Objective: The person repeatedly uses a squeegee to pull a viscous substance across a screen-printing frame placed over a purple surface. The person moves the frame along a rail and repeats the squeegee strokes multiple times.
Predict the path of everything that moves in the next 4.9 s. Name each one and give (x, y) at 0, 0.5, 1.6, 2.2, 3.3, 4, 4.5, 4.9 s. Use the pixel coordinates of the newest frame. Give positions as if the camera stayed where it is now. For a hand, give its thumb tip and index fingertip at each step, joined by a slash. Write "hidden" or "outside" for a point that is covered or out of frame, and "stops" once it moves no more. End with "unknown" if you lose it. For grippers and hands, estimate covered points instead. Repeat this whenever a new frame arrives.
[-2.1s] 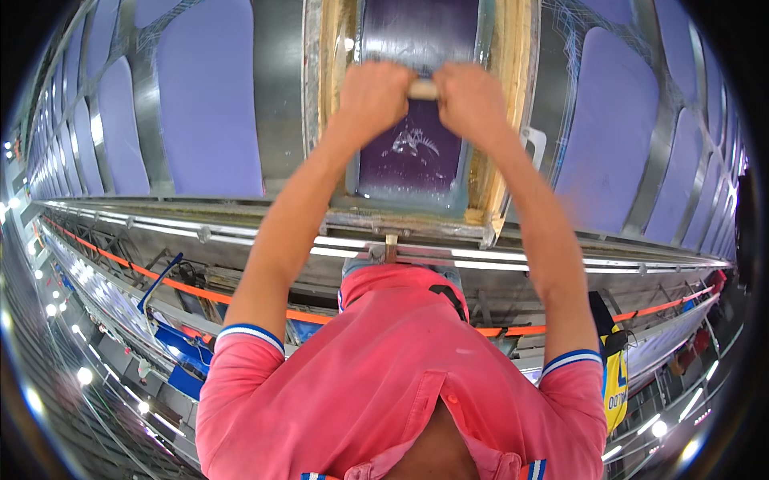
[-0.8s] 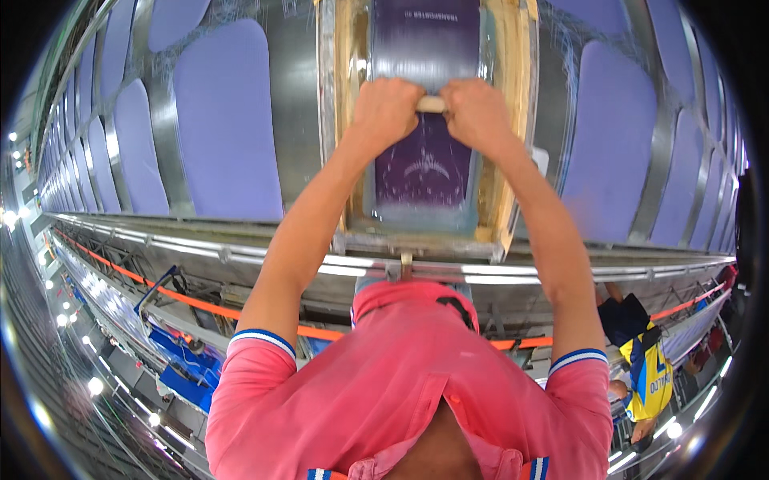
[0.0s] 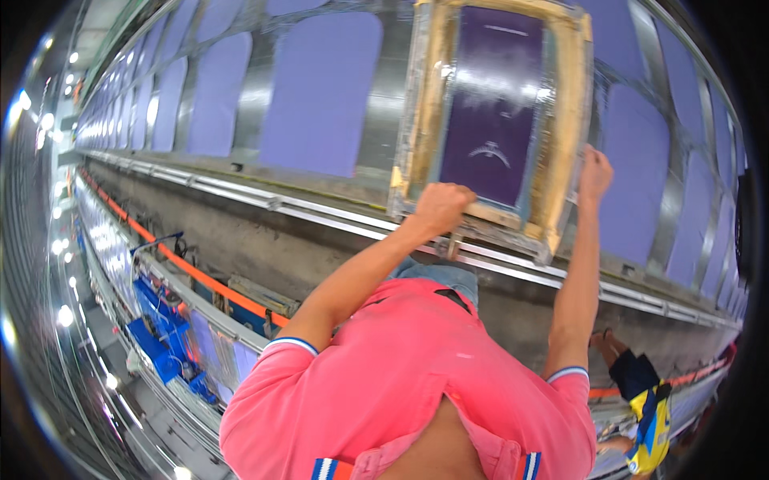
wooden-handled squeegee: (477, 210) (341, 175) (378, 24) (356, 98) (380, 31) (352, 132) (385, 14) (353, 129)
wooden screen-printing frame: (495, 106) (363, 83) (354, 93) stops
left hand: (452, 209)/(468, 198) (321, 175)/(338, 165) (362, 25)/(370, 23) (339, 98)/(352, 94) (363, 34)/(373, 31) (336, 133)/(343, 130) (367, 18)/(376, 14) (338, 127)/(347, 124)
right hand: (587, 147)/(586, 151) (447, 113)/(449, 120) (387, 24)/(398, 10) (371, 99)/(372, 97) (391, 37)/(392, 34) (367, 136)/(367, 134) (395, 22)/(397, 19) (369, 130)/(368, 127)

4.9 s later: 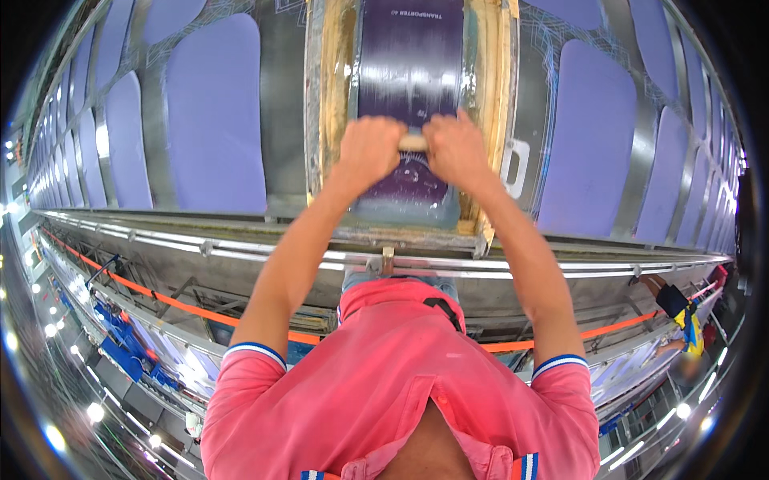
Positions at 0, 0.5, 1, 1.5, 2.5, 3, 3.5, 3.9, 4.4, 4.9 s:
wooden-handled squeegee: (412, 143) (400, 228) (316, 217) (247, 221) (257, 12) (245, 123) (246, 141) (256, 10) (246, 151) (247, 102)
wooden screen-printing frame: (411, 91) (417, 112) (313, 102) (244, 114) stops
left hand: (390, 142)/(400, 136) (383, 233)/(395, 217) (293, 220)/(307, 208) (234, 222)/(242, 211) (245, 23)/(250, 20) (233, 128)/(239, 124) (234, 147)/(242, 140) (239, 19)/(252, 11) (233, 153)/(243, 147) (232, 109)/(242, 103)
right hand: (434, 144)/(434, 140) (501, 146)/(507, 145) (415, 124)/(417, 133) (335, 126)/(343, 126) (251, 22)/(256, 5) (260, 122)/(258, 120) (258, 147)/(258, 143) (271, 11)/(272, 9) (260, 152)/(258, 147) (260, 106)/(261, 103)

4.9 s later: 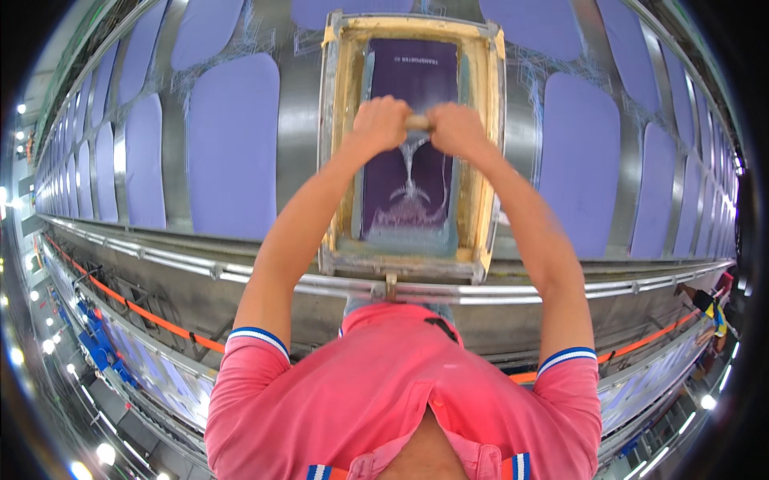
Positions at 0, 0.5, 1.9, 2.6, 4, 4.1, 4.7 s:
wooden-handled squeegee: (417, 121) (426, 40) (301, 229) (252, 242) (256, 162) (257, 219) (278, 27)
wooden screen-printing frame: (411, 134) (411, 134) (295, 113) (253, 125) stops
left hand: (395, 124)/(405, 121) (403, 42)/(414, 36) (281, 230)/(295, 216) (234, 240)/(246, 230) (241, 167)/(248, 163) (243, 216)/(250, 210) (258, 39)/(267, 35)
right hand: (439, 130)/(434, 127) (444, 48)/(439, 44) (415, 130)/(414, 130) (352, 130)/(359, 139) (270, 162)/(272, 160) (272, 215)/(273, 212) (293, 37)/(296, 35)

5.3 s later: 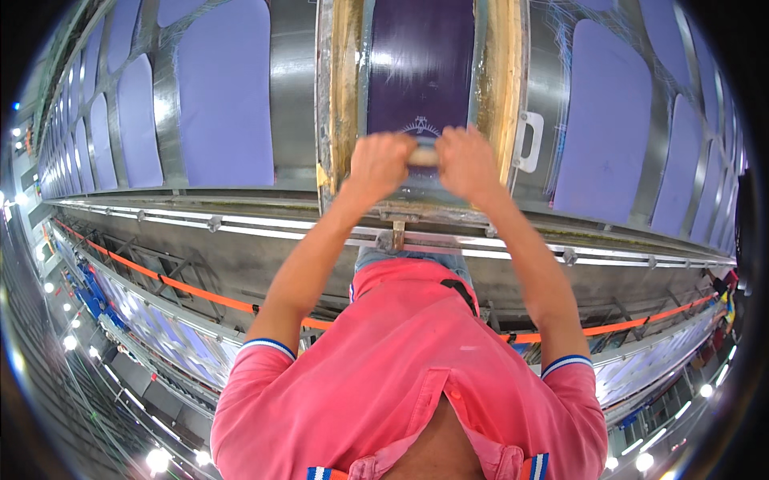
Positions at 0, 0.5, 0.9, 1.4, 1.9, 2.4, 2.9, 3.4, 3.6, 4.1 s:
wooden-handled squeegee: (422, 156) (435, 0) outside (419, 192) (415, 194) (260, 184) (249, 192) (252, 31) outside (240, 100)
wooden screen-printing frame: (421, 70) (421, 70) (421, 70) (421, 70) (417, 74) (249, 74) (246, 79) (242, 86) stops
left hand: (401, 150)/(414, 145) (408, 4)/(419, 1) outside (397, 189)/(411, 179) (394, 193)/(410, 181) (243, 188)/(254, 175) (230, 191)/(239, 180) (235, 44)/(243, 30) (236, 1)/outside (226, 104)/(233, 99)
right hand: (446, 156)/(444, 150) (463, 13)/(457, 9) outside (435, 194)/(438, 181) (544, 98)/(545, 99) (362, 81)/(370, 81) (344, 82)/(351, 81) (280, 35)/(296, 18) outside (256, 97)/(257, 94)

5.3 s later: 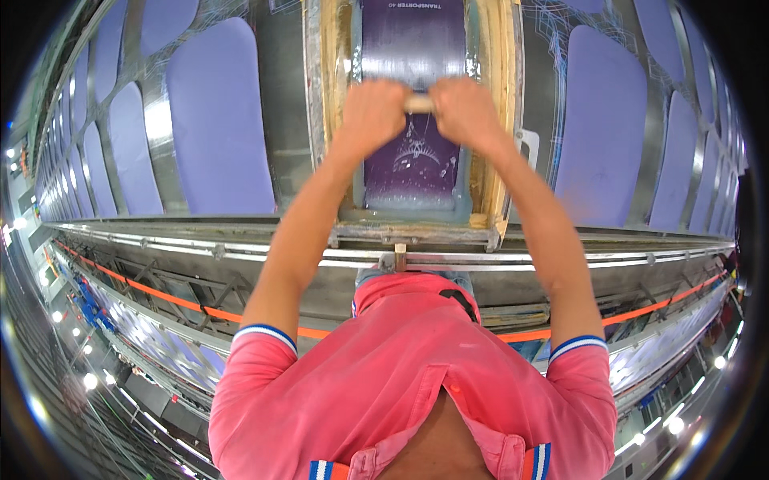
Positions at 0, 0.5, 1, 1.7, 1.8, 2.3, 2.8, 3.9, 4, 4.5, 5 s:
wooden-handled squeegee: (418, 104) (416, 99) outside (415, 208) (419, 206) (304, 206) (238, 215) (229, 23) (231, 57) (241, 188) (235, 2)
wooden screen-printing frame: (413, 91) (413, 91) (413, 91) (409, 90) (412, 91) (275, 91) (221, 115) stops
left hand: (393, 105)/(410, 95) (389, 106)/(401, 98) outside (395, 210)/(406, 198) (398, 209)/(409, 196) (287, 210)/(299, 195) (222, 218)/(232, 207) (212, 37)/(223, 26) (212, 69)/(224, 59) (227, 190)/(237, 182) (217, 16)/(227, 8)
right hand: (443, 106)/(442, 101) (442, 109)/(437, 104) outside (500, 126)/(516, 113) (525, 110)/(528, 111) (419, 93)/(421, 94) (319, 107)/(330, 112) (246, 23)/(250, 20) (245, 58)/(246, 54) (252, 188)/(253, 184) (251, 4)/(253, 0)

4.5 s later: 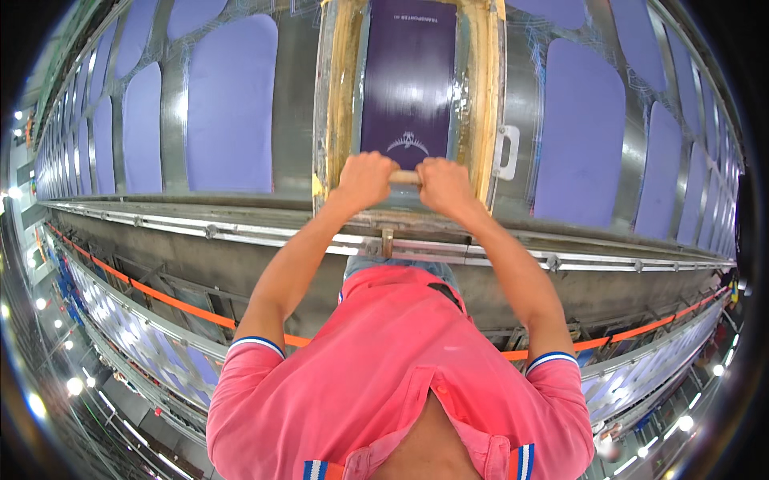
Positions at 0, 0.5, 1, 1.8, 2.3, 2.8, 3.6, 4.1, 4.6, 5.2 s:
wooden-handled squeegee: (405, 178) outside (410, 165) outside (409, 183) (412, 195) (231, 197) (234, 149) (255, 14) (237, 137)
wooden screen-printing frame: (410, 89) (410, 89) (410, 89) (410, 89) (410, 89) (416, 92) (238, 98) (251, 98) (240, 102) (240, 102)
left hand: (382, 177)/(395, 171) outside (390, 160)/(402, 154) outside (388, 178)/(401, 170) (388, 198)/(401, 187) (215, 197)/(225, 186) (220, 155)/(227, 142) (235, 23)/(241, 20) (222, 138)/(232, 131)
right hand: (426, 179)/(425, 176) (452, 0)/outside (433, 164)/(432, 161) (452, 3)/outside (428, 183)/(428, 174) (518, 121)/(518, 128) (317, 105)/(325, 122) (320, 104)/(333, 111) (241, 9)/outside (249, 131)/(252, 131)

